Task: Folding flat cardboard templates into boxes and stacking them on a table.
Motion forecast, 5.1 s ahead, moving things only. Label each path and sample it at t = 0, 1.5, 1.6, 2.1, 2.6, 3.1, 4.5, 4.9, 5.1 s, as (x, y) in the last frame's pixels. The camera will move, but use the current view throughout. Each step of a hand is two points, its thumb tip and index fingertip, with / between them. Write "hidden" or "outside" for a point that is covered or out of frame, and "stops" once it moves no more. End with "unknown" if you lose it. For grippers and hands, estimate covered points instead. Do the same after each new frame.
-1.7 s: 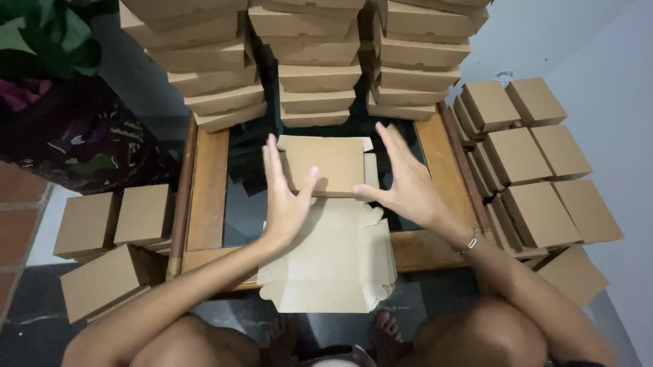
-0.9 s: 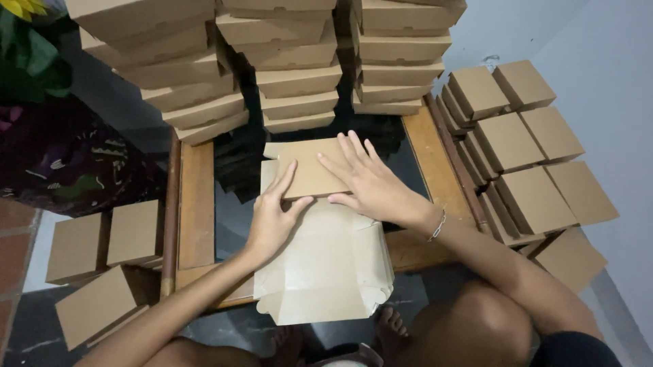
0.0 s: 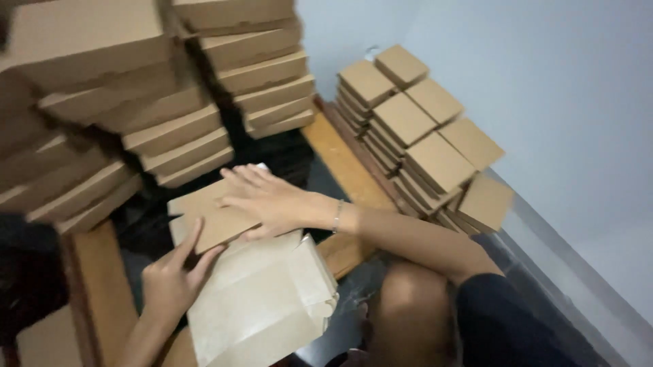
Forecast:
small folded brown cardboard box: (220, 212) (428, 48) (403, 49) (378, 33) (340, 99) stops
flat die-cut cardboard box template: (250, 277) (250, 277) (250, 277) (250, 277) (250, 277) (250, 277) (233, 284) stops
right hand: (243, 241)/(216, 203) (405, 83)/(428, 55) (387, 86)/(410, 56) (367, 67)/(391, 34) (347, 90)/(357, 83) (181, 248)/(183, 235) (205, 229)/(198, 200) stops

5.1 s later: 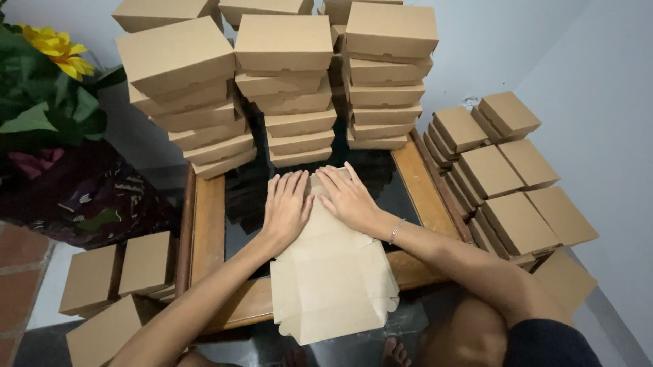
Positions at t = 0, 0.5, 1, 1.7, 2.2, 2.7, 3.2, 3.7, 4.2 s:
left hand: (312, 195)/(306, 172) (307, 196)/(309, 186) (302, 196)/(310, 192) (320, 207)/(309, 199) (342, 223)/(319, 196) (367, 254)/(352, 209) (367, 262)/(357, 216) (364, 257)/(359, 221) (365, 254)/(356, 216)
right hand: (318, 197)/(316, 173) (320, 197)/(320, 185) (325, 196)/(316, 191) (333, 203)/(324, 197) (348, 201)/(346, 201) (356, 200)/(355, 198) (344, 202)/(343, 203) (303, 202)/(295, 207) (319, 200)/(312, 202)

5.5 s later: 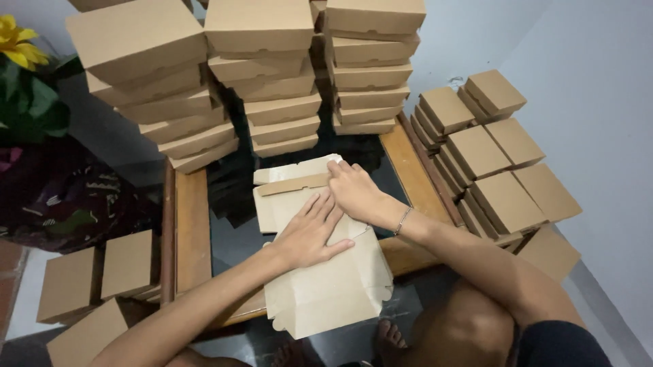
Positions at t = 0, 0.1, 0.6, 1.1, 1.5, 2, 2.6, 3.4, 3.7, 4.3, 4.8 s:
flat die-cut cardboard box template: (318, 245) (320, 245) (319, 243) (318, 240) (317, 240) (318, 239) (315, 224) (318, 217) (312, 211) (311, 214) (310, 217)
left hand: (356, 247)/(348, 201) (356, 246)/(349, 203) (351, 244)/(347, 210) (351, 240)/(348, 212) (351, 241)/(343, 207) (365, 272)/(360, 220) (366, 269)/(370, 221) (404, 311)/(410, 262) (385, 282)/(389, 234) (349, 243)/(332, 205) (340, 228)/(326, 194)
right hand: (339, 187)/(338, 188) (334, 188)/(332, 188) (299, 192)/(298, 192) (280, 196)/(274, 189) (307, 193)/(296, 183) (318, 185)/(323, 172) (328, 145)/(332, 147) (321, 118)/(337, 138) (311, 133)/(315, 134) (314, 143)/(321, 137) (327, 153)/(319, 154)

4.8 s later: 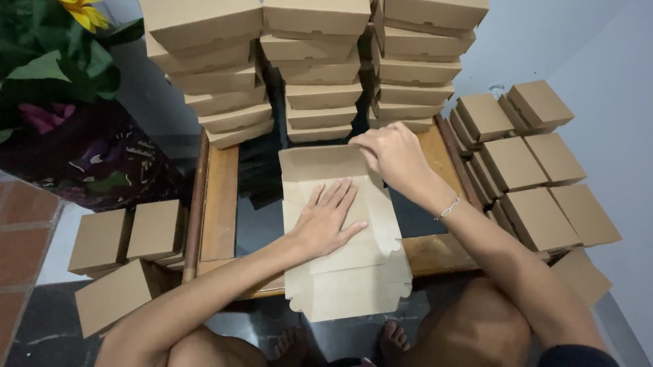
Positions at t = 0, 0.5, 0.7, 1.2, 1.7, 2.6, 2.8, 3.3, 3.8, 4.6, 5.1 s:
left hand: (367, 224)/(355, 189) (373, 212)/(357, 187) (369, 218)/(355, 191) (376, 242)/(367, 215) (398, 306)/(411, 277) (386, 208)/(378, 178) (390, 209)/(392, 172) (356, 210)/(354, 172) (322, 207)/(321, 174) (318, 204)/(302, 157) (319, 203)/(297, 151)
right hand: (363, 147)/(355, 147) (366, 188)/(362, 185) (366, 198)/(359, 195) (349, 216)/(337, 204) (353, 240)/(334, 207) (357, 244)/(365, 241) (358, 246)/(366, 242) (357, 245)/(347, 221) (356, 211)/(354, 197) (348, 201)/(344, 181) (323, 191)/(311, 194)

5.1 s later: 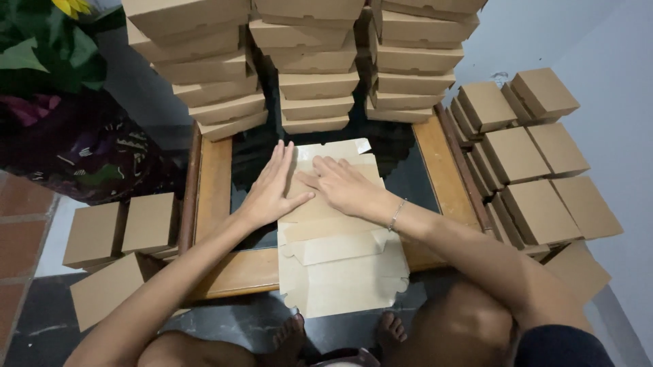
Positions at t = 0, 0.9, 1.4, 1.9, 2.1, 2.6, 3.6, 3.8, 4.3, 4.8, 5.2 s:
left hand: (316, 196)/(293, 142) (315, 198)/(300, 157) (315, 196)/(302, 160) (315, 196)/(301, 157) (315, 196)/(297, 152) (315, 197)/(296, 151) (303, 194)/(307, 177) (293, 201)/(298, 177) (294, 246)/(294, 166) (285, 244)/(295, 168) (304, 191)/(303, 167)
right hand: (320, 183)/(308, 186) (355, 175)/(336, 174) (387, 175)/(365, 170) (359, 178)/(343, 176) (341, 178)/(324, 177) (317, 181)/(311, 187) (380, 171)/(362, 174) (388, 169)/(366, 171) (391, 201)/(370, 169) (387, 191)/(371, 175) (383, 168)/(372, 163)

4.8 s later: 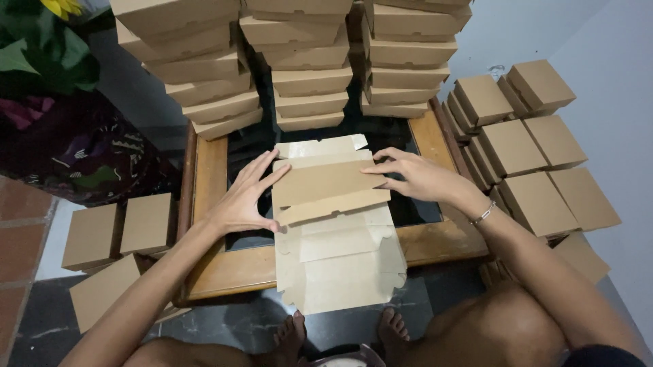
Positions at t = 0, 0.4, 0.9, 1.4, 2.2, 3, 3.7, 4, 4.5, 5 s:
flat die-cut cardboard box template: (332, 204) (334, 205) (330, 198) (330, 185) (330, 182) (335, 197) (337, 211) (334, 211) stops
left hand: (280, 242)/(290, 166) (299, 188)/(298, 164) (295, 160)/(288, 164) (301, 138)/(301, 145) (247, 113)/(296, 123) (340, 152)/(346, 163) (335, 185)/(351, 171) (332, 187)/(350, 172) (332, 190)/(351, 174) (334, 192)/(350, 175)
right hand: (382, 186)/(366, 171) (378, 163)/(367, 158) (358, 211)/(362, 199) (329, 217)/(326, 182) (327, 215)/(326, 180) (371, 205)/(342, 205) (368, 201)/(354, 206) (371, 220)/(355, 223) (335, 260)/(352, 253) (338, 232)/(330, 211)

